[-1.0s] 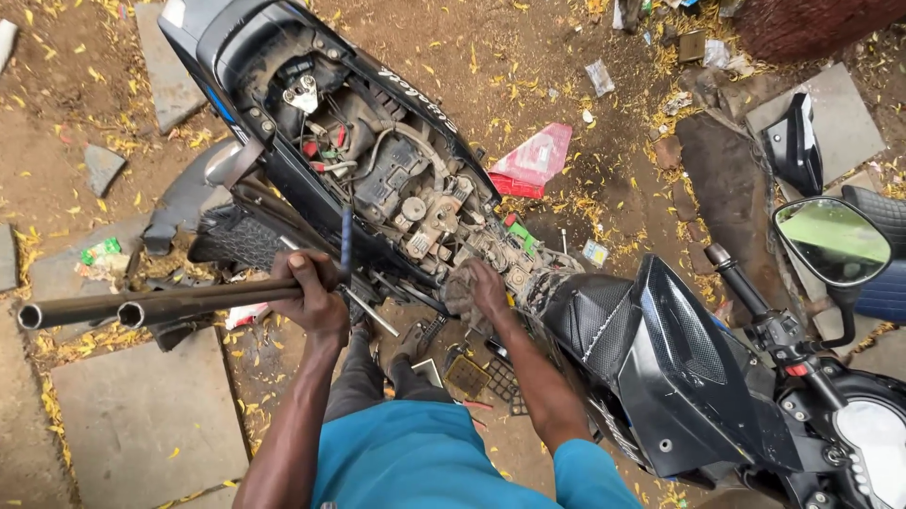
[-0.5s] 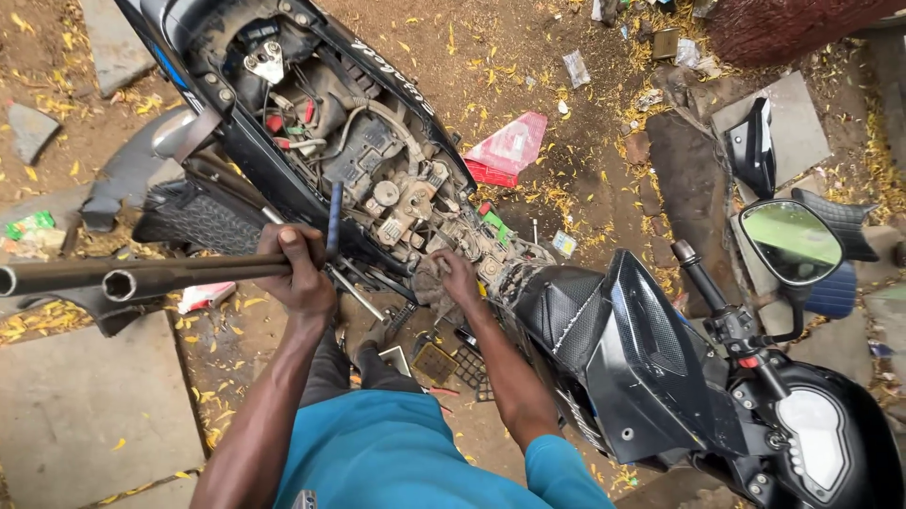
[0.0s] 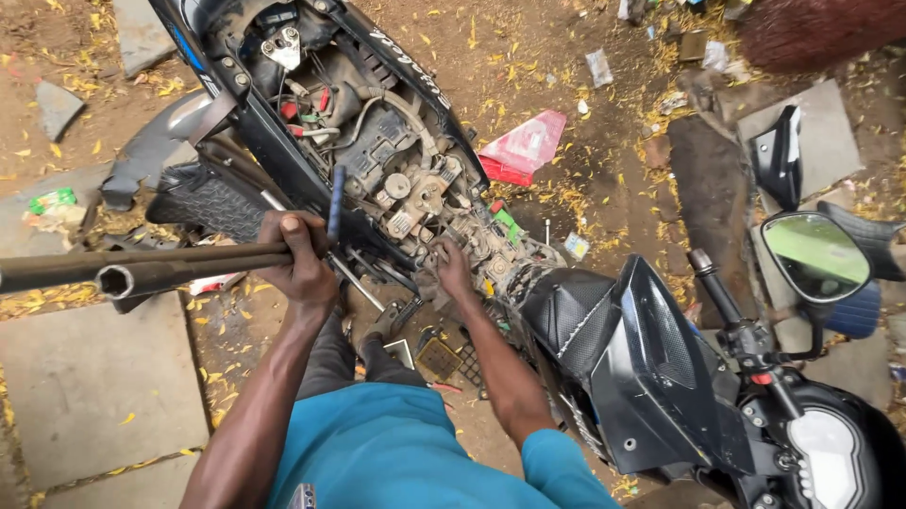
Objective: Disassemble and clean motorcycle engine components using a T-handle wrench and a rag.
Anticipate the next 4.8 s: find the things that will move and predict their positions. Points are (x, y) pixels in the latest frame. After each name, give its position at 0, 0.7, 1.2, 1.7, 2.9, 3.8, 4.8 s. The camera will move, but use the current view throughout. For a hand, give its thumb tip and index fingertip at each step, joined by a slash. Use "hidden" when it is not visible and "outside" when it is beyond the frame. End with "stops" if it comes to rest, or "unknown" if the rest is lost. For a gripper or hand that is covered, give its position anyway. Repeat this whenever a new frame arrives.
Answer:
bunch of T-handle socket wrenches: (212, 262) (172, 277) (155, 281) (139, 283) (231, 236) (259, 235) (289, 242)
dirty grey-brown rag: (436, 274) (435, 264) (432, 265) (440, 261) (496, 239) (486, 271) (480, 267)
left hand: (287, 222)/(313, 232) (246, 231)/(277, 239) (236, 238)/(266, 246) (218, 237)/(250, 245) (300, 224)/(325, 242) (311, 220)/(329, 242) (316, 220)/(336, 238)
right hand: (438, 255)/(431, 245) (429, 270)/(428, 244) (406, 291)/(418, 244) (430, 275)/(430, 242) (524, 260)/(544, 229) (519, 303)/(505, 285) (466, 265)/(468, 266)

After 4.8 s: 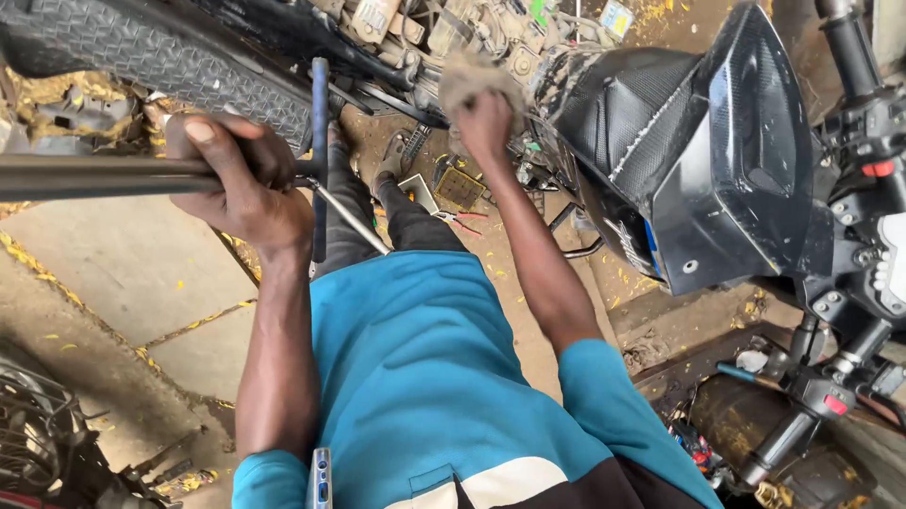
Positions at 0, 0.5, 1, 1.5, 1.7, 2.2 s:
bunch of T-handle socket wrenches: (167, 175) (123, 199) (94, 209) (31, 208) (55, 177) (65, 159)
dirty grey-brown rag: (480, 96) (441, 49) (450, 64) (472, 85) (464, 74) (468, 76)
left hand: (194, 128)/(246, 142) (152, 152)/(208, 158) (143, 152)/(205, 160) (159, 145)/(220, 155) (201, 134)/(253, 146) (206, 131)/(261, 143)
right hand: (461, 96)/(464, 97) (438, 61)/(432, 50) (438, 80)/(433, 65) (450, 98)/(475, 58) (439, 96)/(470, 60) (441, 95)/(471, 60)

